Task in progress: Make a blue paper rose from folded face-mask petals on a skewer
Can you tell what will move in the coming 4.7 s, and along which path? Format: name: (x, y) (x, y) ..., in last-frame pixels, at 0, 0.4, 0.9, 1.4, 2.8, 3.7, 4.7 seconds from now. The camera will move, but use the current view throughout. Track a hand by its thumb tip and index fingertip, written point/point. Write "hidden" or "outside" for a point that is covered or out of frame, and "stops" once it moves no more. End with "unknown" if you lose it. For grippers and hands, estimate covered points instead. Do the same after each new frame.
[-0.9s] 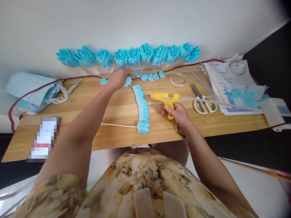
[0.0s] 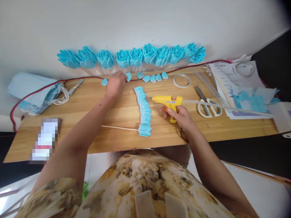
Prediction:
yellow hot glue gun: (170, 102) (169, 102) (169, 101) (168, 103) (167, 103) (168, 100) (165, 108)
left hand: (125, 80)/(127, 81) (121, 85)/(126, 80) (134, 126)/(139, 133) (120, 135)/(127, 134) (124, 129)/(126, 129) stops
right hand: (165, 108)/(162, 110) (166, 108)/(162, 110) (167, 108)/(163, 110) (164, 111)/(163, 111) (163, 111)/(161, 112) (164, 107)/(162, 106) (163, 114)/(163, 118)

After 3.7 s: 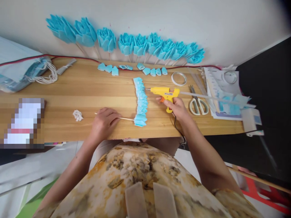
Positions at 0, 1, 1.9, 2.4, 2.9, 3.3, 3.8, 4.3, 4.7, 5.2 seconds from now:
yellow hot glue gun: (166, 93) (163, 101) (162, 101) (162, 101) (162, 102) (162, 102) (161, 102) (166, 101) (169, 98) (170, 97)
right hand: (162, 100)/(159, 99) (161, 106)/(159, 111) (160, 107)/(159, 112) (160, 107)/(160, 112) (160, 107)/(160, 112) (159, 108)/(160, 113) (158, 109)/(160, 112) (163, 107)/(162, 110) (169, 102)/(164, 106) (170, 102)/(164, 105)

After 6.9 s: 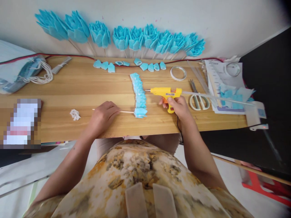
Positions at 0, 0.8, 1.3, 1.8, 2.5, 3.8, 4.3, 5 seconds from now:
yellow hot glue gun: (167, 93) (168, 93) (168, 93) (168, 93) (165, 96) (161, 103) (161, 102) (160, 74)
right hand: (167, 97)/(163, 104) (167, 97)/(163, 103) (167, 97)/(162, 103) (167, 97)/(162, 103) (164, 101)/(159, 106) (160, 107)/(157, 112) (161, 106)/(157, 112) (168, 70)/(155, 82)

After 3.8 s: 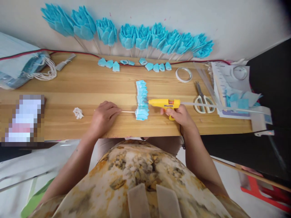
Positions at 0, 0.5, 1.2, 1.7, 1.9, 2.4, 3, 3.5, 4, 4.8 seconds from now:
yellow hot glue gun: (166, 104) (166, 104) (167, 75) (150, 67) (145, 70) (149, 56) (160, 73) (160, 73) (158, 73) (163, 75)
wooden skewer with blue petal strip: (142, 105) (142, 105) (142, 105) (142, 106) (142, 105) (141, 92) stops
left hand: (119, 111)/(121, 111) (119, 110)/(121, 112) (119, 110)/(121, 112) (119, 110)/(122, 112) (119, 111)/(122, 112) (119, 94)/(121, 97) stops
right hand: (165, 109)/(162, 114) (166, 108)/(161, 114) (176, 71)/(161, 83) (155, 63)/(146, 79) (147, 69)/(141, 83) (153, 52)/(144, 70) (161, 72)/(155, 86) (159, 74)/(154, 86) (157, 74)/(153, 86) (164, 75)/(159, 87)

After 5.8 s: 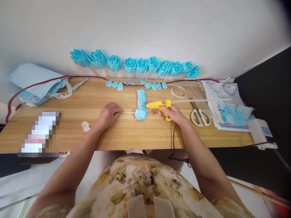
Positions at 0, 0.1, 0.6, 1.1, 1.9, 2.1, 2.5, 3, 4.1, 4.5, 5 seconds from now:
right hand: (161, 108)/(159, 116) (161, 108)/(160, 116) (160, 109)/(160, 116) (160, 109)/(161, 117) (158, 111)/(161, 117) (158, 111)/(160, 117) (163, 107)/(160, 113) (159, 107)/(157, 114) (157, 108)/(159, 115) (157, 108)/(159, 116) (164, 103)/(159, 109)

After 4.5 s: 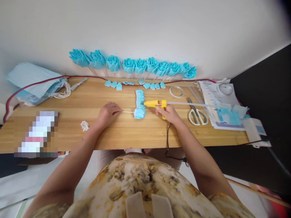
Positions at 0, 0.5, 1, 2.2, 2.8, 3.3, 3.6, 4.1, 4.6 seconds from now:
yellow hot glue gun: (157, 104) (163, 101) (158, 102) (155, 103) (156, 103) (161, 99) (160, 99) (156, 100) (155, 101)
right hand: (155, 108)/(158, 115) (162, 103)/(157, 109) (158, 104)/(154, 110) (153, 106)/(153, 113) (154, 106)/(154, 113) (161, 100)/(157, 109) (160, 101)/(155, 108) (155, 103)/(153, 111) (153, 104)/(153, 111)

